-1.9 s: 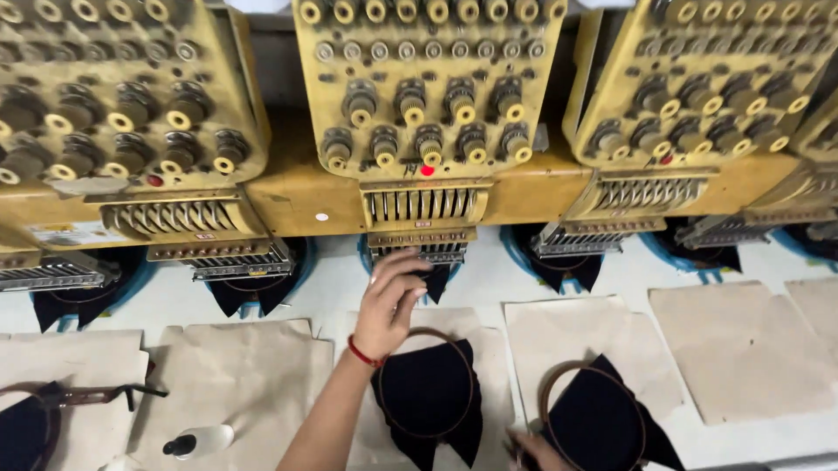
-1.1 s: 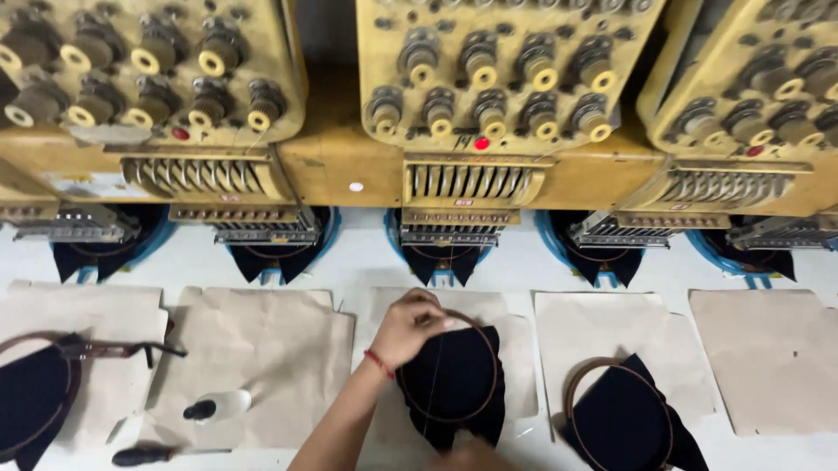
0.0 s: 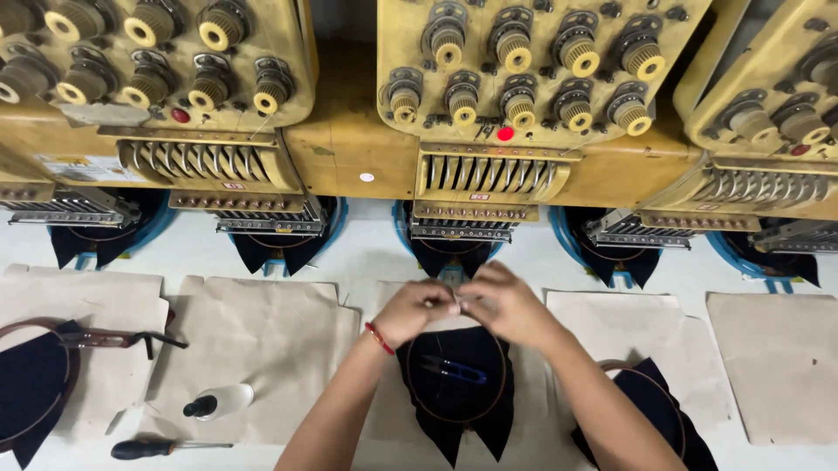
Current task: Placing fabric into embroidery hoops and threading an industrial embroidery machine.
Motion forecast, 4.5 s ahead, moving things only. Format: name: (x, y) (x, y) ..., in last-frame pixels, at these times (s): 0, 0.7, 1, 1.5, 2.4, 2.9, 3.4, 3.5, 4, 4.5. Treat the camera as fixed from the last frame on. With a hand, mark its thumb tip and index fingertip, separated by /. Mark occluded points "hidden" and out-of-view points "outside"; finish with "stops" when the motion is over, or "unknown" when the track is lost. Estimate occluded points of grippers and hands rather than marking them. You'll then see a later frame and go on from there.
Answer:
thin embroidery thread: (458, 302) (471, 241) (469, 242) (460, 243) (458, 252) (457, 250) (456, 250) (456, 250) (457, 251) hidden
left hand: (464, 309)/(460, 307) (456, 240)/(458, 244) (456, 239)/(458, 245) (457, 248)/(460, 250) (446, 257)/(457, 247) (449, 247)/(448, 252) (448, 247)/(447, 253) (448, 247)/(449, 254) (449, 248)/(450, 253) (471, 241)/(471, 243)
right hand: (466, 304)/(454, 294) (482, 231)/(482, 231) (476, 232)/(475, 232) (464, 240)/(463, 236) (464, 253)/(465, 252) (464, 245)/(467, 244) (466, 248)/(469, 250) (466, 248)/(469, 250) (467, 249)/(470, 250) (474, 247)/(471, 241)

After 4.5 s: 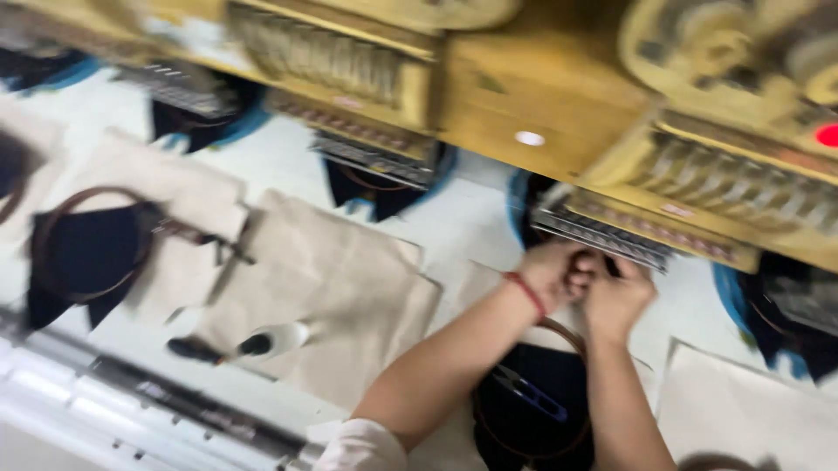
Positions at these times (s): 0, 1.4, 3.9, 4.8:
left hand: (590, 245)/(590, 248) (388, 199)/(365, 176) unknown
right hand: (594, 255)/(594, 247) (607, 280)/(603, 267) (581, 260)/(590, 261) (579, 261)/(587, 264)

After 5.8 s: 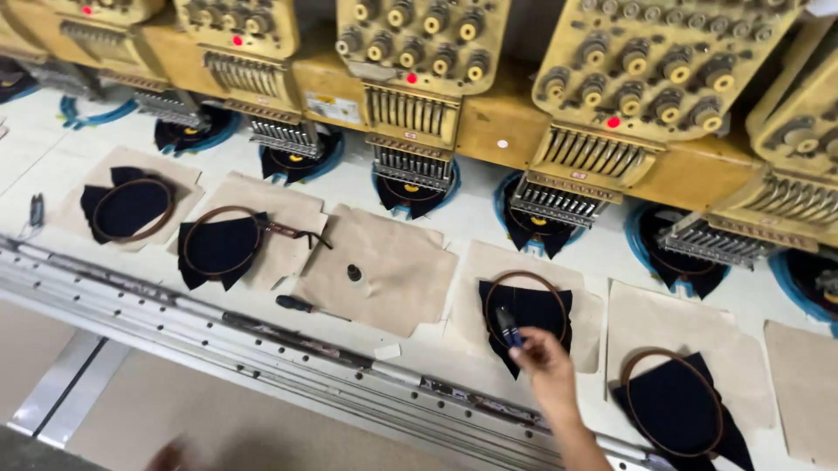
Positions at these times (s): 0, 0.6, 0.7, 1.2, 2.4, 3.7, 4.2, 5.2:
blue thread snips: (508, 327) (501, 371) (512, 391) (522, 395) (517, 399) (514, 402) (515, 402) (525, 397)
left hand: (205, 432)/(209, 409) (491, 378)/(500, 341) (508, 396)/(513, 361) (519, 408)/(515, 375) (518, 405)/(519, 380) (519, 402)/(522, 386) (518, 401)/(524, 387) (522, 405)/(520, 380)
right hand: (511, 354)/(518, 335) (529, 373)/(545, 379) (536, 373)/(554, 380) (537, 373)/(553, 383) (532, 370)/(549, 382) (533, 367)/(549, 380) (533, 368)/(550, 381) (539, 377)/(556, 382)

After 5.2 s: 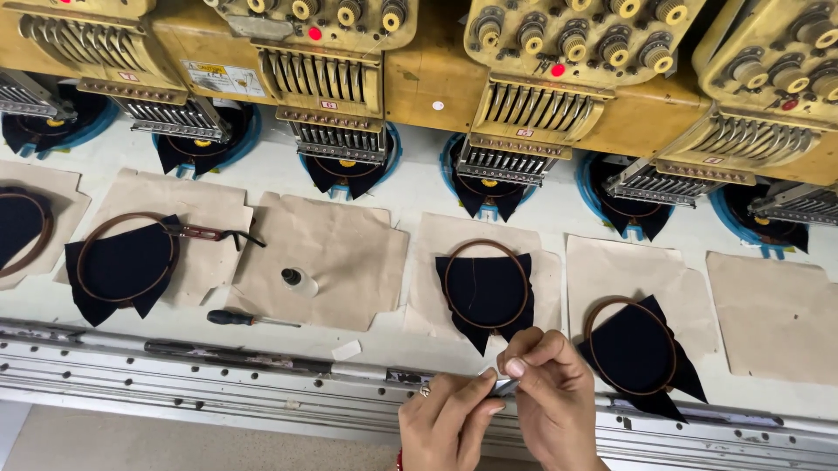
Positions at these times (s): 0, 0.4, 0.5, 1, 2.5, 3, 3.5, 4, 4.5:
blue thread snips: (499, 386) (498, 386) (498, 386) (467, 371) (519, 254) (514, 210) stops
left hand: (497, 403)/(492, 374) (495, 401)/(490, 371) (495, 401)/(490, 371) (465, 384)/(464, 356) (435, 346)/(441, 331) (438, 343)/(443, 331) stops
right hand: (511, 367)/(529, 370) (510, 366)/(529, 370) (509, 366)/(528, 369) (484, 358)/(499, 356) (519, 258)/(520, 245) (509, 208)/(517, 204) stops

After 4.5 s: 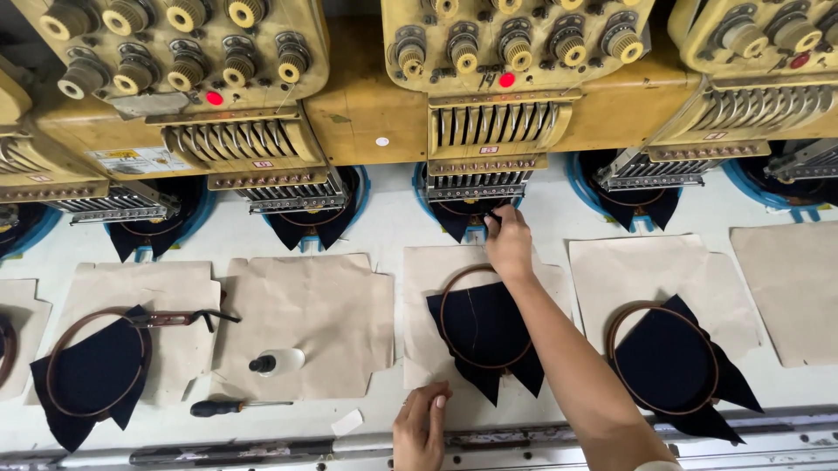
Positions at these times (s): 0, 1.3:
blue thread snips: (495, 217) (549, 242)
right hand: (491, 218)/(496, 212) (550, 251)/(558, 229)

